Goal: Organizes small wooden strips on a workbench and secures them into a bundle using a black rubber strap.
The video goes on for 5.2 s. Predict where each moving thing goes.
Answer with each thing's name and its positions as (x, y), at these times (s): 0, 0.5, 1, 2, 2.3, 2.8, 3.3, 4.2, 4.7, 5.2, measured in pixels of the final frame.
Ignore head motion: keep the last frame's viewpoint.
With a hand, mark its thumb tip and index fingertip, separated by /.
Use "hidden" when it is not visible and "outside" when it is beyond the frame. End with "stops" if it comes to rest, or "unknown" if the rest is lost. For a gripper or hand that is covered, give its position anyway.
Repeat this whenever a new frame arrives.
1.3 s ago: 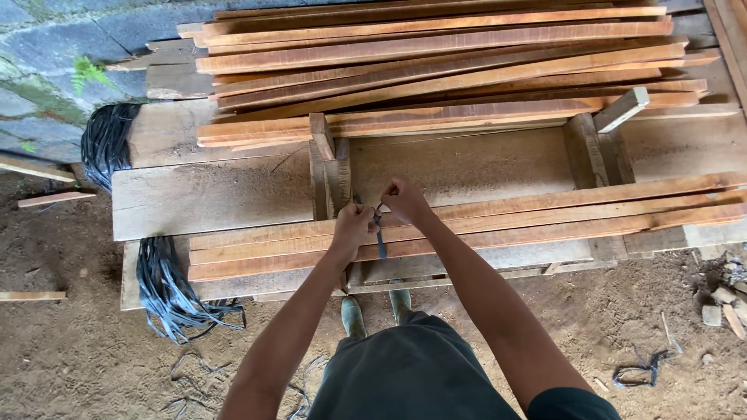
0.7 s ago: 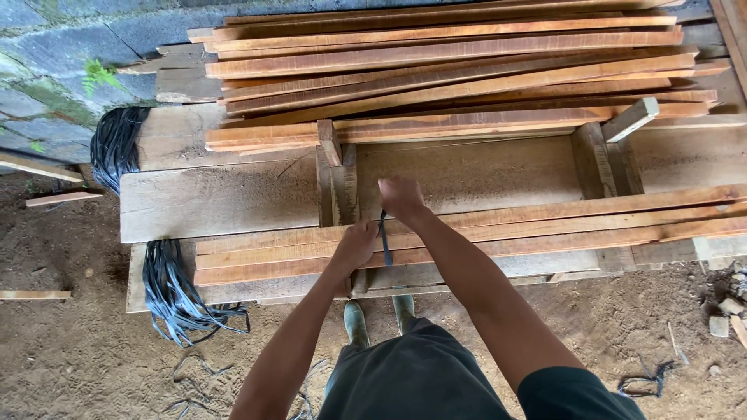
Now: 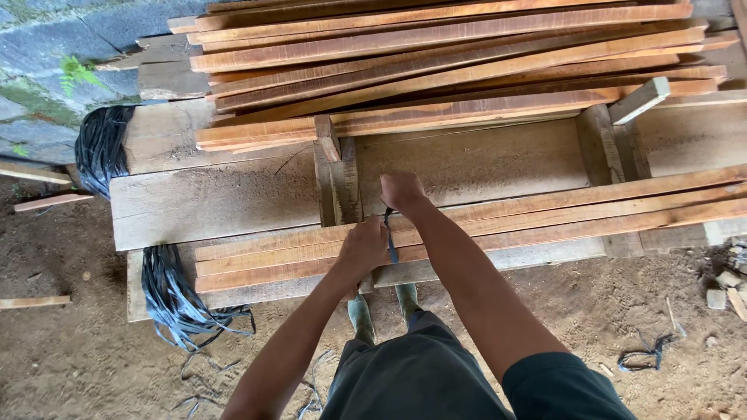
bundle of wooden strips: (473, 230) (476, 232) (481, 227) (482, 204) (486, 226) (483, 214) (487, 205) stops
black rubber strap: (389, 231) (389, 229) (395, 227) (393, 209) (394, 215) (397, 223) (397, 213) stops
blue-black rubber strap: hidden hidden hidden hidden hidden hidden hidden hidden (135, 247) (303, 294)
left hand: (382, 225)/(381, 231) (321, 222)/(322, 222) (314, 223)/(311, 218) (325, 265)/(300, 230) (307, 288)/(309, 248) (258, 294)/(257, 253) (180, 256)/(182, 253) (172, 251)/(177, 250) (153, 270)/(156, 267) (319, 334)/(318, 332)
right hand: (388, 194)/(392, 192) (409, 199)/(419, 209) (405, 207)/(415, 208) (393, 231)/(417, 204) (346, 238)/(361, 220) (315, 242)/(338, 231) (323, 240)/(338, 229) (331, 229)/(341, 225) (322, 231)/(331, 229) (310, 310)/(307, 309)

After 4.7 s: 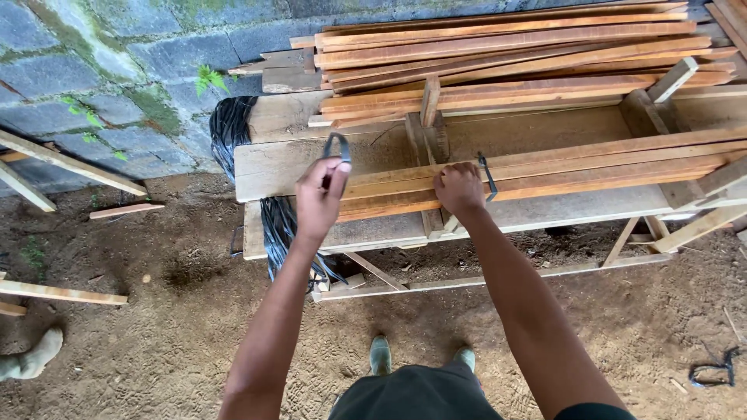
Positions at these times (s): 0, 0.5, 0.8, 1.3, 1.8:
blue-black rubber strap: (336, 142) (471, 182) (525, 200) (550, 188) (523, 126)
left hand: (345, 165)/(347, 163) (479, 222)/(479, 219) (533, 210)/(526, 200) (537, 182)/(545, 186) (481, 114)/(489, 118)
right hand: (440, 175)/(444, 176) (479, 193)/(472, 198) (563, 201)/(561, 221) (663, 205)/(658, 217) (674, 156)/(661, 160)

